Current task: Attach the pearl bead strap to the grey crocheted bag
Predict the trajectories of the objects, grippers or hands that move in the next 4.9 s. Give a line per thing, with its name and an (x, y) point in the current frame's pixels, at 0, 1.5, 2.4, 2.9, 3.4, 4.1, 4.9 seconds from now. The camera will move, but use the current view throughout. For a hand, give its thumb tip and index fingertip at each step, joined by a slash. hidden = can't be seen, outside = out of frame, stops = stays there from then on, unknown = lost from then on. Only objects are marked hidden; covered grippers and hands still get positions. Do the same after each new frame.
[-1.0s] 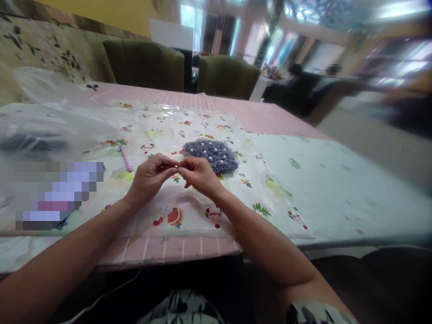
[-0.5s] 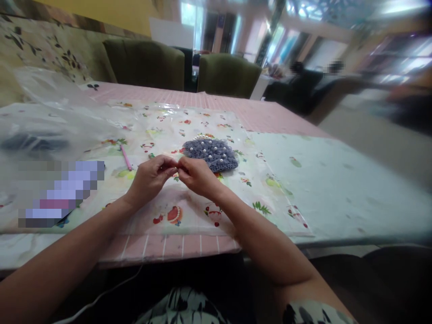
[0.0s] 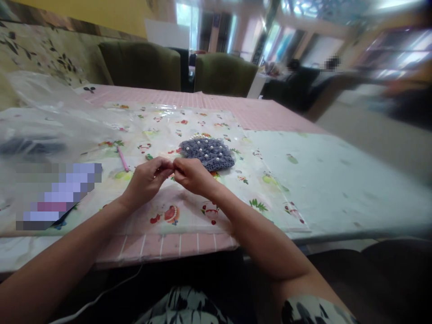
small gold metal clasp: hidden (169, 163) (171, 165) (171, 166) (169, 170) (168, 173) (170, 166)
left hand: (173, 170)/(172, 170) (170, 165)/(163, 159) (173, 168)/(169, 166) (171, 164)/(169, 164) (169, 169)/(170, 172) (169, 174)/(167, 175) (164, 171)/(168, 167)
right hand: (178, 172)/(180, 176) (169, 164)/(172, 166) (169, 166)/(175, 167) (172, 169)/(174, 171) (172, 168)/(172, 174) (171, 171)/(172, 178) (174, 167)/(174, 170)

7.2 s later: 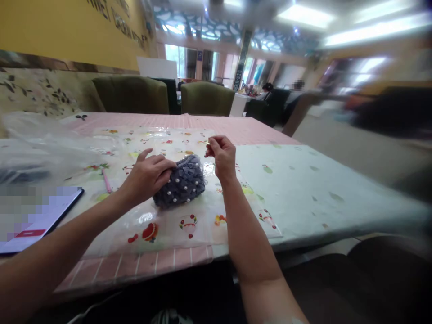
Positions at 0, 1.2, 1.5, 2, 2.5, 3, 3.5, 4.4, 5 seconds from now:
grey crocheted bag with pearls: (180, 182) (164, 214) (170, 174) (176, 189) (172, 178) (168, 168) (160, 176) (147, 186) (144, 187)
small gold metal clasp: (208, 144) (195, 162) (193, 144) (189, 151) (186, 157) (206, 148) (198, 151) hidden hidden
left hand: (171, 171)/(176, 169) (161, 186)/(164, 187) (165, 176)/(169, 176) (172, 198)/(175, 194) unknown
right hand: (210, 138)/(211, 141) (195, 158)/(198, 162) (194, 143)/(196, 147) (171, 166)/(173, 172) (185, 160)/(187, 165) (207, 145)/(209, 150) (197, 143)/(201, 151) (159, 167)/(156, 171) (157, 162)/(156, 165)

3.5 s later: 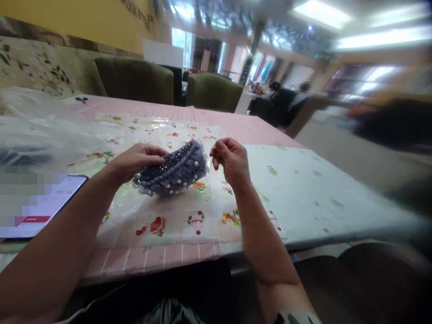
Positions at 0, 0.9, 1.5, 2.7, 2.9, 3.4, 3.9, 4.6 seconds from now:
grey crocheted bag with pearls: (173, 170) (162, 180) (160, 181) (183, 184) (182, 184) (178, 185) (180, 181) (178, 186)
white pearl bead strap: hidden hidden hidden (184, 181) (184, 182) (186, 183) (192, 179) (200, 175)
left hand: (166, 162)/(172, 160) (165, 165)/(169, 163) (165, 166)/(168, 164) (172, 161)/(175, 163) (173, 162)/(175, 162) (175, 162)/(179, 162) (172, 165)/(178, 161) (178, 170)/(181, 173)
right hand: (215, 138)/(217, 147) (172, 161)/(168, 164) (172, 155)/(170, 159) (187, 168)/(186, 169) (187, 169)/(184, 168) (184, 168)/(183, 169) (190, 167)/(186, 170) (185, 166)/(185, 168)

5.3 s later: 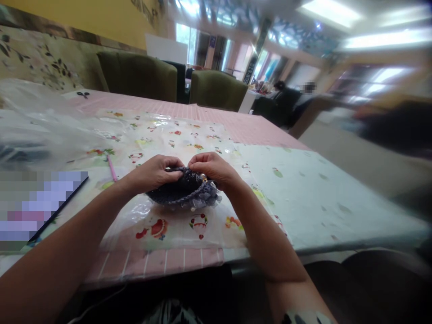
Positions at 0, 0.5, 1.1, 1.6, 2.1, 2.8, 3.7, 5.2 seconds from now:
grey crocheted bag with pearls: (182, 189) (182, 189) (192, 181) (196, 188) (197, 194) (201, 200) (195, 198) (191, 188)
white pearl bead strap: (204, 178) (204, 178) (200, 177) (201, 184) (199, 186) (193, 190) (191, 190) (197, 182)
right hand: (190, 169)/(190, 171) (190, 169)/(190, 170) (198, 159)/(199, 163) (201, 170)/(197, 173) (199, 170)/(201, 166) (204, 171)/(204, 174) (197, 172)/(194, 171) (202, 166)/(200, 168)

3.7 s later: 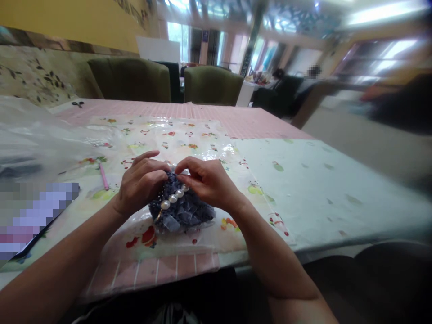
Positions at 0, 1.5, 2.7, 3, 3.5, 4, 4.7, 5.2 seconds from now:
grey crocheted bag with pearls: (180, 203) (175, 193) (173, 191) (177, 201) (179, 199) (178, 202) (177, 194) (178, 198)
white pearl bead strap: (175, 195) (182, 186) (179, 181) (177, 193) (178, 193) (182, 194) (180, 190) (183, 185)
left hand: (166, 180)/(166, 182) (169, 178)/(170, 179) (160, 175)/(164, 176) (168, 180)/(169, 181) (171, 177)/(171, 179) (173, 179)/(173, 182) (172, 176)/(170, 182) (171, 173)/(176, 173)
right hand: (180, 176)/(178, 175) (186, 169)/(185, 171) (197, 160)/(196, 163) (181, 177)/(179, 176) (187, 174)/(186, 175) (181, 174)/(182, 174) (188, 168)/(187, 173) (185, 169)/(183, 172)

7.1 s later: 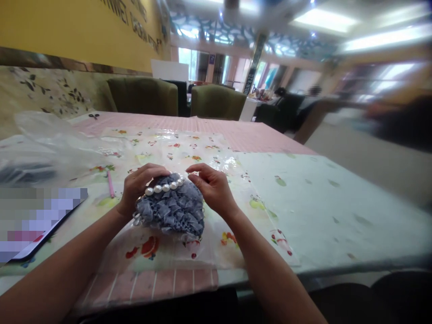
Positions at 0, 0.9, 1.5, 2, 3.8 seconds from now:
grey crocheted bag with pearls: (171, 207) (179, 214) (182, 210) (176, 204) (154, 192)
white pearl bead strap: (167, 187) (174, 202) (181, 200) (179, 192) hidden
left hand: (165, 180)/(171, 177) (171, 192)/(179, 188) (172, 189)/(177, 191) (169, 179)/(173, 178) (155, 174)/(155, 173)
right hand: (189, 176)/(185, 174) (183, 185)/(182, 183) (190, 183)/(190, 189) (190, 172)/(190, 176) (212, 160)/(210, 164)

